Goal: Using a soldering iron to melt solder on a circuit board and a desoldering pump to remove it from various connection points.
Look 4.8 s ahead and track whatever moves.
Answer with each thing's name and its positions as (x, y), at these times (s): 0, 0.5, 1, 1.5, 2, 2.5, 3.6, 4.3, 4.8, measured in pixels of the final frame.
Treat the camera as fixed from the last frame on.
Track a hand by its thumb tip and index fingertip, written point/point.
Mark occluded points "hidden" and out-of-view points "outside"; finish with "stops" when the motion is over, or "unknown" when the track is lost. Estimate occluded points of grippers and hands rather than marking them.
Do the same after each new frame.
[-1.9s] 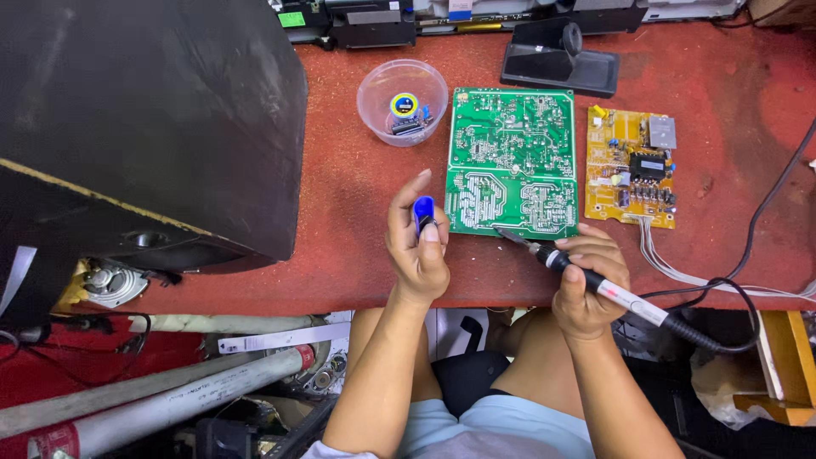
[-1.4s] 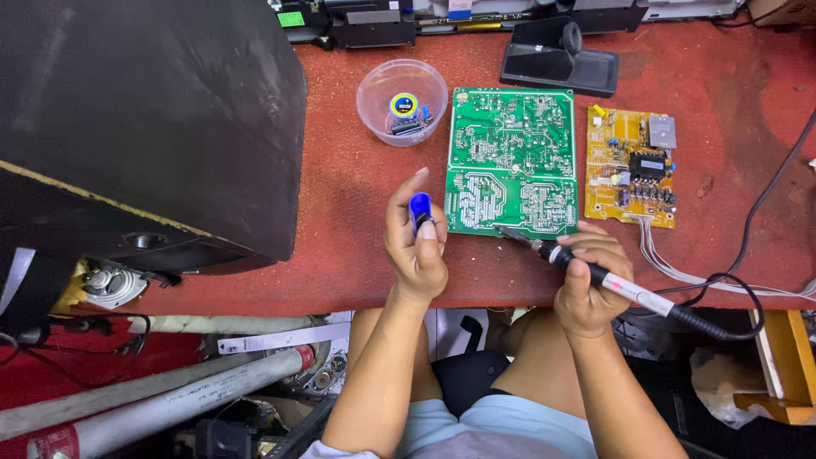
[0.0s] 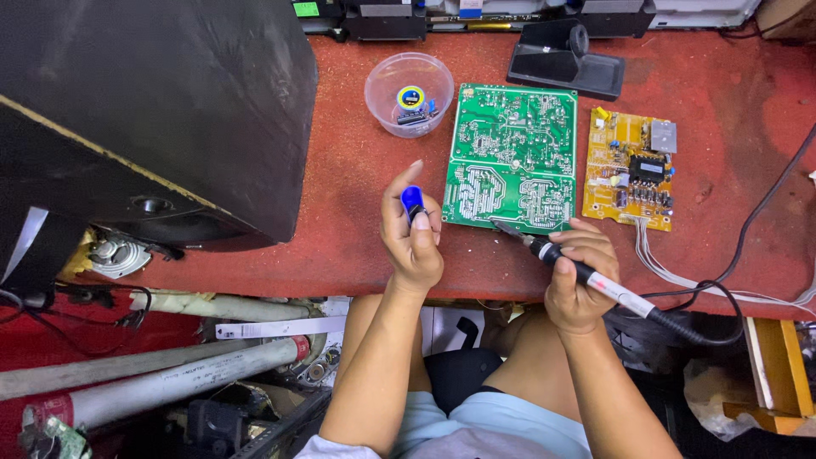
soldering iron with white and black handle: (592, 278) (594, 281) (614, 245) (618, 235) (616, 238) (589, 279) (593, 277) (607, 259) (608, 250)
blue and silver desoldering pump: (414, 208) (413, 207) (391, 204) (394, 206) (395, 207) (391, 207) (364, 219) (402, 208) (410, 206)
left hand: (420, 214)/(419, 168) (419, 212)/(416, 168) (395, 207)/(396, 166) (396, 208)/(399, 169) (398, 209)/(405, 171) (396, 210)/(409, 176) (336, 205)/(366, 181) (367, 181)/(399, 171) (376, 177)/(410, 168)
right hand: (562, 258)/(566, 254) (563, 260)/(567, 255) (593, 228)/(585, 231) (599, 217)/(593, 222) (595, 221)/(589, 227) (559, 258)/(564, 253) (565, 255)/(566, 251) (584, 241)/(581, 239) (584, 233)/(581, 234)

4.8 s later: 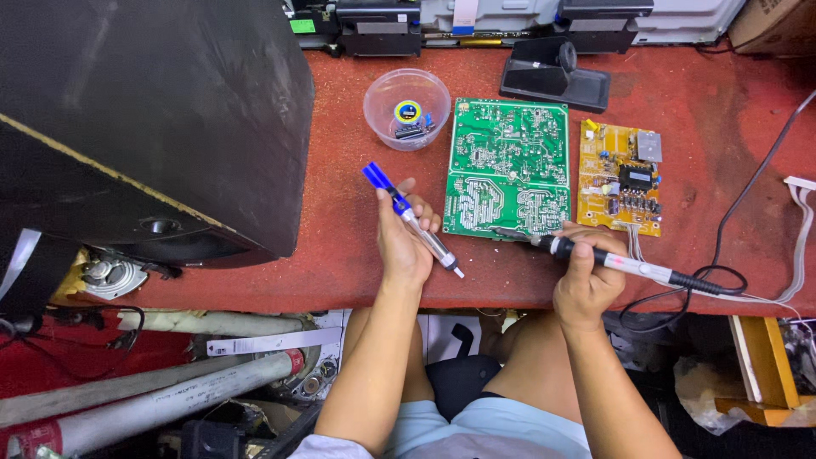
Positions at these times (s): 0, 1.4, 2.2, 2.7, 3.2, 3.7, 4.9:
soldering iron with white and black handle: (607, 259) (605, 266) (612, 215) (607, 213) (608, 217) (611, 221) (650, 186)
blue and silver desoldering pump: (412, 219) (401, 207) (413, 221) (411, 220) (411, 219) (406, 215) (452, 222)
green circuit board: (507, 168) (507, 168) (507, 168) (507, 168) (507, 168) (507, 168) (511, 146)
left hand: (379, 192)/(411, 182) (362, 192)/(393, 172) (376, 197)/(407, 185) (376, 196)/(407, 184) (376, 196)/(407, 184) (367, 194)/(397, 178) (485, 217)/(468, 195)
right hand: (584, 243)/(580, 244) (580, 248)/(577, 247) (590, 202)/(582, 208) (586, 199)/(577, 206) (588, 202)/(580, 209) (594, 207)/(582, 214) (641, 169)/(624, 174)

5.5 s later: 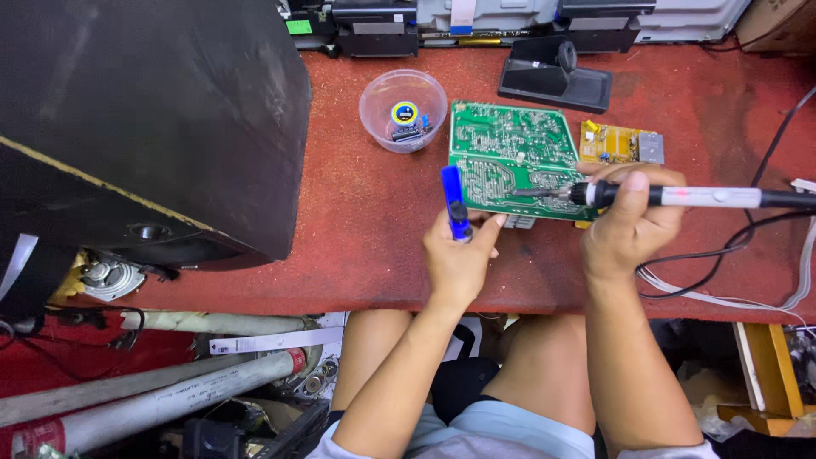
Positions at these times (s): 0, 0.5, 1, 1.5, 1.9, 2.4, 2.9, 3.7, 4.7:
soldering iron with white and black handle: (660, 195) (669, 186) (655, 182) (654, 185) (656, 183) (658, 182) (658, 177) stops
right hand: (642, 178)/(632, 182) (649, 169)/(639, 176) (632, 163)/(626, 172) (633, 167)/(625, 175) (636, 165)/(628, 173) (638, 163)/(630, 172) (636, 158)/(627, 170) stops

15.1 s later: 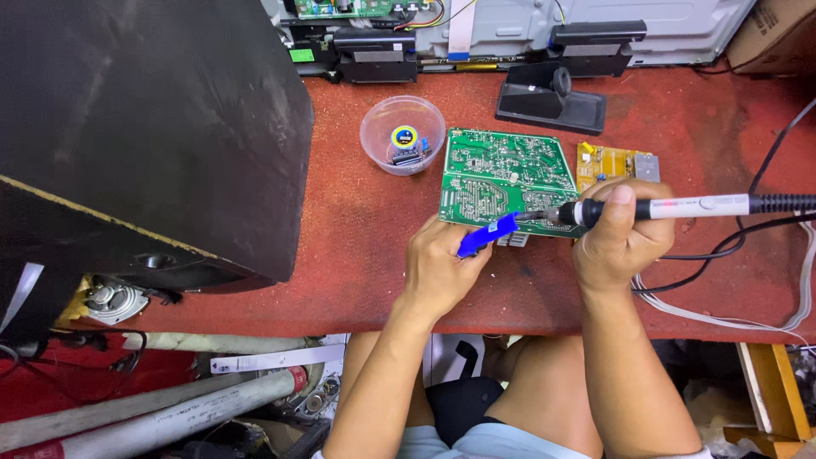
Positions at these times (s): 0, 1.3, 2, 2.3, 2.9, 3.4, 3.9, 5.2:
left hand: (487, 239)/(478, 239) (485, 241)/(477, 246) (486, 243)/(478, 248) (486, 239)/(476, 245) (481, 245)/(474, 236) (479, 245)/(477, 239) (483, 241)/(475, 249) (488, 236)/(467, 255)

